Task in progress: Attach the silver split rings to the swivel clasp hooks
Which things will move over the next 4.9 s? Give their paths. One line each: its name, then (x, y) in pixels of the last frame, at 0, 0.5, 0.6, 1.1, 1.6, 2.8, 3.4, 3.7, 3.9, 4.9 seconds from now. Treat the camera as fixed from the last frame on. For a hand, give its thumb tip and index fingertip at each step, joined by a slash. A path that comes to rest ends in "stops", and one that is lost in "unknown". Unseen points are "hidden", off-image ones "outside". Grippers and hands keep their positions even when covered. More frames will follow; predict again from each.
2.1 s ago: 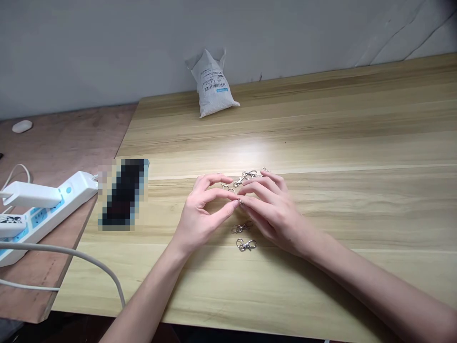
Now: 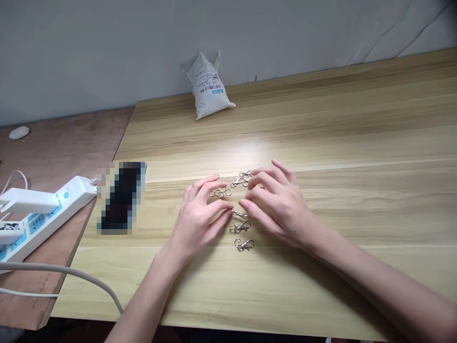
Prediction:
silver swivel clasp hook: (238, 181) (242, 188) (241, 188) (241, 188) (235, 195) (236, 198) (235, 204) (236, 202) (236, 200) (236, 198)
left hand: (229, 211)/(234, 210) (226, 197)/(229, 197) (226, 195)/(229, 197) (231, 198)/(232, 202) (224, 194)/(229, 194) (221, 193)/(222, 191) (224, 198)/(227, 196) (226, 198)/(231, 196) (226, 199)/(232, 199) (224, 196)/(225, 197)
right hand: (245, 201)/(248, 204) (248, 184)/(245, 188) (249, 184)/(247, 189) (248, 185)/(248, 190) (242, 194)/(242, 198) (242, 198)/(243, 200) (241, 201)/(244, 206) (242, 201)/(244, 205) (243, 200)/(242, 203) (246, 199)/(246, 202)

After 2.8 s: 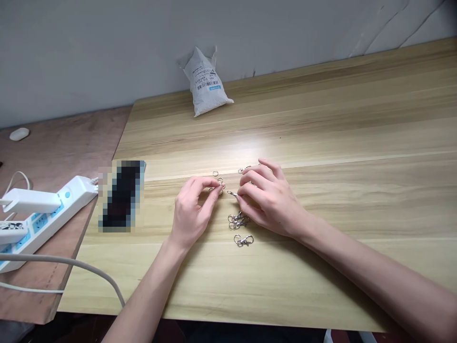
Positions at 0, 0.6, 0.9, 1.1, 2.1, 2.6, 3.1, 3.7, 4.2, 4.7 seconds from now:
silver split ring: (224, 188) (225, 196) (227, 195) (228, 194) (227, 192) (224, 190) (227, 194) (232, 194) (232, 194) (228, 192)
left hand: (219, 190)/(220, 187) (222, 195)/(225, 193) (224, 194)/(229, 192) (224, 196)/(230, 195) (222, 193)/(223, 194) (221, 192)/(222, 193) (223, 195)/(225, 196) (230, 196)/(229, 199) (230, 197)/(233, 195) (228, 195)/(229, 198)

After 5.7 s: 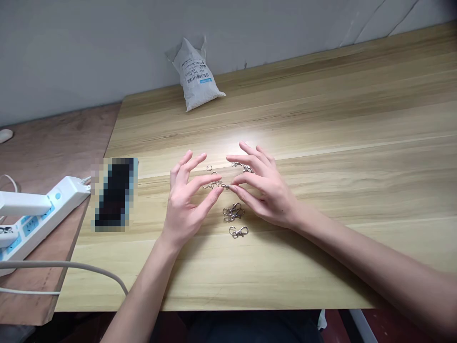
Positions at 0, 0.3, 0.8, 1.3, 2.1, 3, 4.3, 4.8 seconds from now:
silver swivel clasp hook: (228, 187) (229, 186) (229, 188) (229, 187) (228, 190) (227, 193) (230, 191) (227, 197)
silver split ring: (222, 184) (221, 185) (221, 187) (221, 186) (220, 189) (221, 191) (223, 192) (221, 195)
left hand: (218, 187)/(221, 180) (215, 187)/(221, 185) (216, 189)/(221, 187) (212, 188)/(215, 189) (213, 188)/(219, 187) (215, 191)/(218, 191) (218, 194)/(222, 194) (216, 198)/(219, 195)
right hand: (235, 186)/(235, 190) (236, 187)/(235, 189) (236, 189)/(237, 192) (238, 188)/(239, 191) (236, 191)/(236, 192) (236, 194)/(237, 197) (238, 188)/(239, 195) (243, 177)/(243, 179)

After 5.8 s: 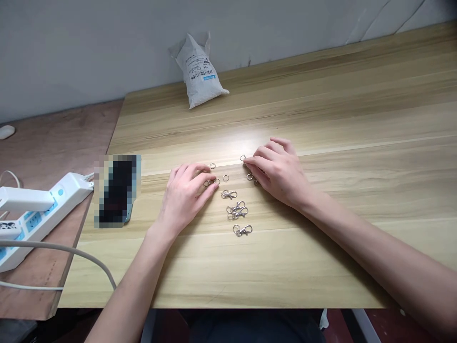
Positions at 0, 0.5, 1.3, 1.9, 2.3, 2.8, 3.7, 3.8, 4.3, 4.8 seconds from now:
silver swivel clasp hook: hidden hidden (244, 172) (243, 171) (241, 171) (241, 168) (241, 172) (240, 172) (235, 179) (235, 180)
left hand: (214, 184)/(214, 180) (213, 185)/(213, 180) (216, 189)/(215, 189) (225, 196)/(227, 189) (228, 195)/(228, 193) (223, 177)/(226, 181) (221, 183)/(225, 180) (222, 182)/(224, 180) (227, 186)/(226, 186) (231, 191)/(230, 191)
right hand: (249, 162)/(245, 167) (251, 162)/(244, 166) (249, 168)/(242, 170) (247, 169)/(242, 172) (246, 170)/(238, 171) (249, 167)/(239, 167) (247, 170)/(246, 172) (246, 171)/(245, 173) (241, 180)/(240, 181) (241, 180)/(239, 182)

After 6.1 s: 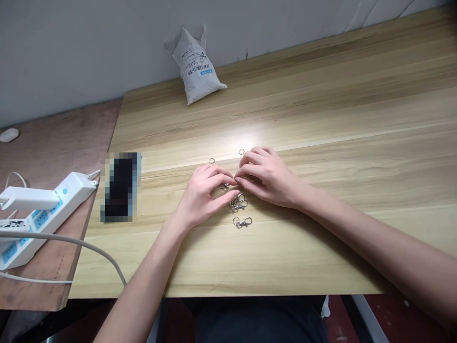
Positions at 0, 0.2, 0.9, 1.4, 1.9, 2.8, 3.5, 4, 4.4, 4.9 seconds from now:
silver swivel clasp hook: (236, 179) (236, 179) (236, 179) (236, 179) (236, 179) (235, 180) (235, 180) (236, 182) (248, 186) (248, 186)
left hand: (237, 192)/(237, 186) (237, 192)/(239, 188) (240, 194)/(238, 191) (238, 192)/(238, 189) (235, 190)/(238, 189) (235, 190)/(238, 189) (235, 190)/(237, 189) (233, 192)/(234, 182) (219, 188)/(217, 174) (227, 186)/(227, 174)
right hand: (239, 178)/(238, 181) (238, 178)/(239, 182) (239, 177)/(240, 182) (239, 179)/(239, 182) (239, 179)/(240, 183) (239, 179)/(239, 184) (238, 180)/(239, 183) (239, 180)/(239, 183) (242, 172)/(235, 163) (246, 167)/(241, 168)

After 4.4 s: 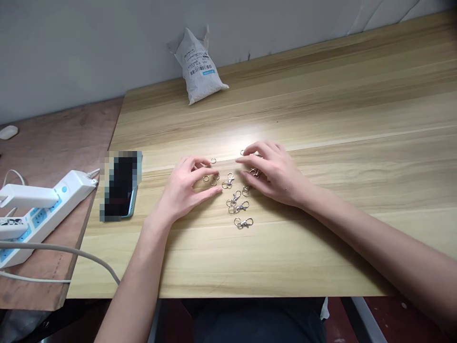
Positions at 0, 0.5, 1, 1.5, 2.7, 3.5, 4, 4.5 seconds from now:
thin silver ring: (243, 152) (243, 152) (242, 158) (243, 162) (249, 156) (247, 128) hidden hidden
left hand: (220, 188)/(219, 174) (229, 186)/(229, 174) (229, 181)/(229, 179) (227, 178)/(224, 179) (215, 178)/(215, 175) (210, 175)/(214, 175) stops
right hand: (245, 172)/(238, 163) (248, 167)/(243, 168) (246, 163)/(244, 163) (248, 162)/(247, 166) (252, 158)/(255, 161) (265, 146)/(259, 147) (254, 129)/(247, 126) (211, 109)/(207, 103)

